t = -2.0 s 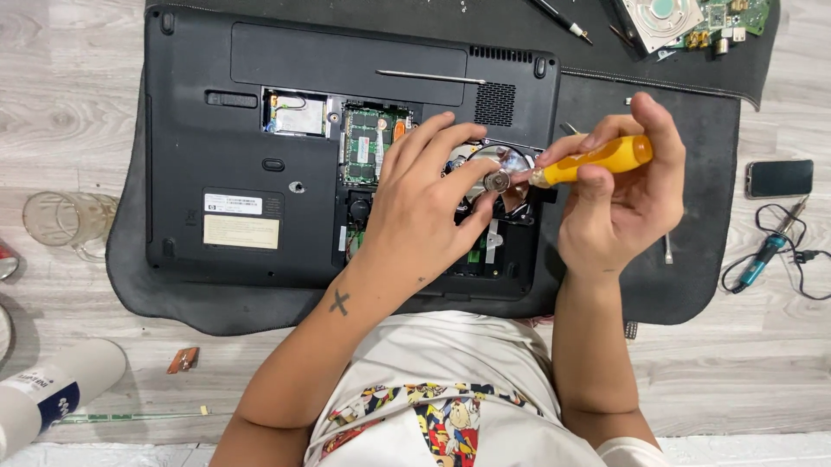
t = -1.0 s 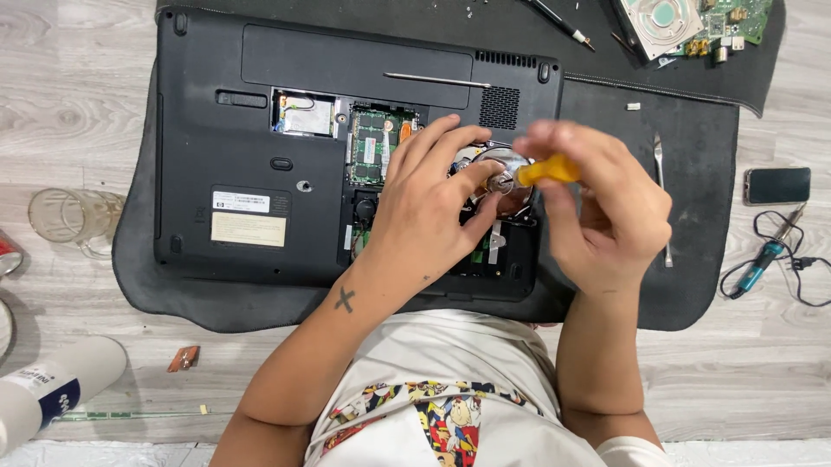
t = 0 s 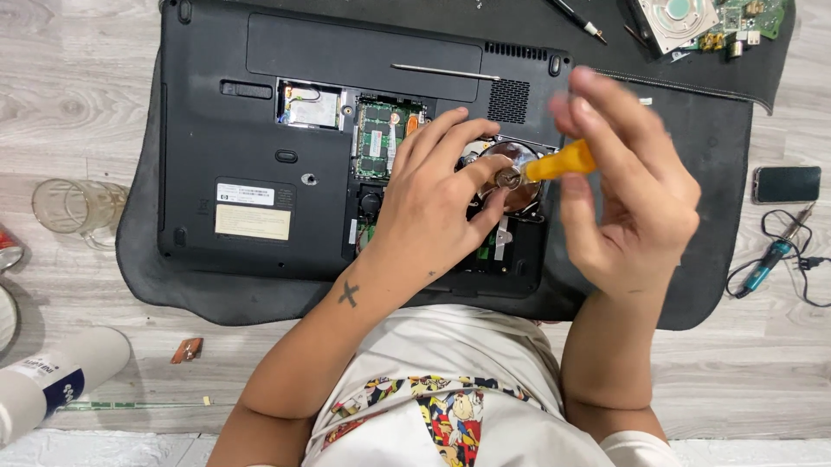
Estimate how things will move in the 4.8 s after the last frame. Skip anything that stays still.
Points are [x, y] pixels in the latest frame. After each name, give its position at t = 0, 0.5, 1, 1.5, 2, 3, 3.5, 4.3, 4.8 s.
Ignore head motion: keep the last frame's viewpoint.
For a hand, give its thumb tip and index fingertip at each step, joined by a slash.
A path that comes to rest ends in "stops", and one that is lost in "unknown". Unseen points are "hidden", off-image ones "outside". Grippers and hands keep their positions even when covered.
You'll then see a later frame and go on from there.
yellow-handled screwdriver: [561, 162] [561, 171] [560, 169] [558, 169] [553, 168] [558, 165] [549, 177] [667, 195] [663, 204]
left hand: [499, 194]/[503, 166] [497, 192]/[504, 167] [499, 193]/[504, 165] [497, 193]/[503, 167] [497, 186]/[503, 166] [509, 191]/[511, 168] [512, 190]/[517, 168] [520, 214]/[501, 176] [512, 227]/[519, 138]
right hand: [564, 170]/[572, 108] [523, 166]/[564, 134] [530, 180]/[562, 126] [551, 185]/[569, 111] [545, 183]/[556, 120] [554, 180]/[557, 123] [533, 180]/[543, 158] [675, 191]/[726, 160] [664, 198]/[722, 143]

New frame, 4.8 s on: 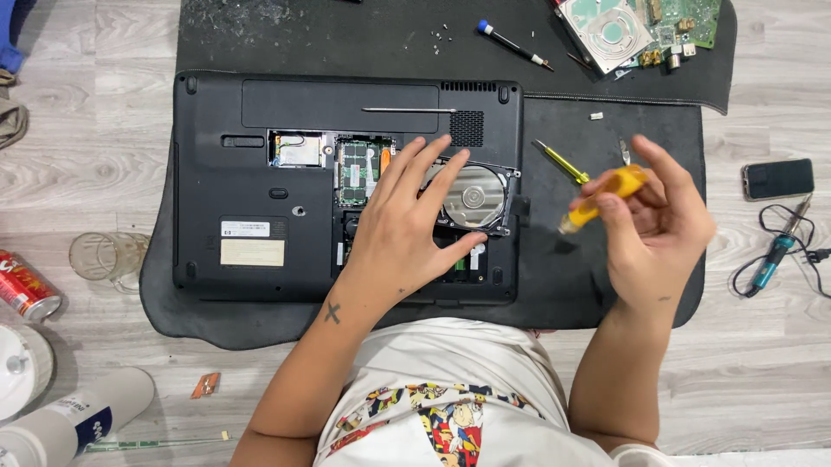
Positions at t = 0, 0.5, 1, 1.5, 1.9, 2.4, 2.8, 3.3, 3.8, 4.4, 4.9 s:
yellow-handled screwdriver: [601, 198] [547, 198] [529, 208] stops
left hand: [477, 234]/[465, 156] [475, 235]/[463, 152] [476, 235]/[460, 154] [473, 235]/[458, 153] [473, 234]/[461, 175] [471, 232]/[458, 150] [467, 233]/[444, 191] [455, 231]/[445, 173] [452, 227]/[433, 188] [449, 227]/[436, 179] [446, 227]/[430, 181]
right hand: [602, 193]/[638, 140] [539, 203]/[542, 163] [507, 252]/[517, 231] [488, 252]/[497, 244] [508, 240]/[512, 222] [513, 244]/[521, 213] [516, 250]/[526, 220] [498, 244]/[504, 199] [497, 237]/[503, 192] [499, 236]/[502, 189] [501, 240]/[465, 211]

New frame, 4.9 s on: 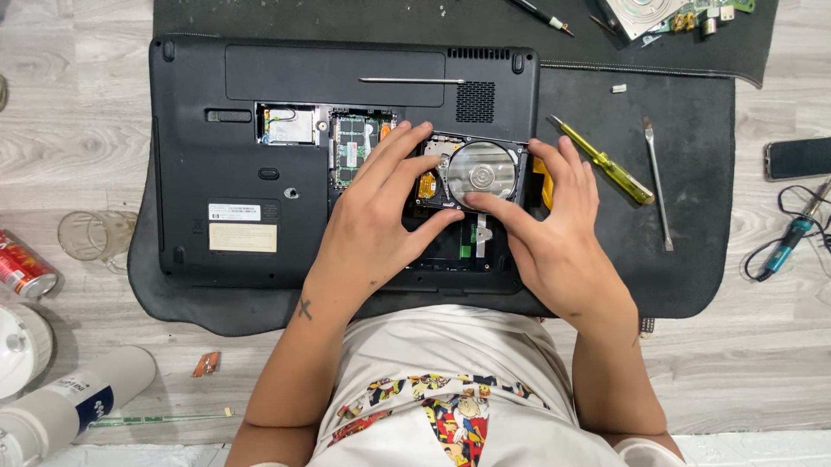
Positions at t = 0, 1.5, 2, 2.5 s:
left hand: [453, 212]/[436, 162] [461, 217]/[457, 151] [461, 216]/[464, 132] [457, 217]/[441, 158]
right hand: [512, 227]/[475, 195] [502, 223]/[506, 166] [502, 222]/[500, 169] [503, 225]/[500, 178]

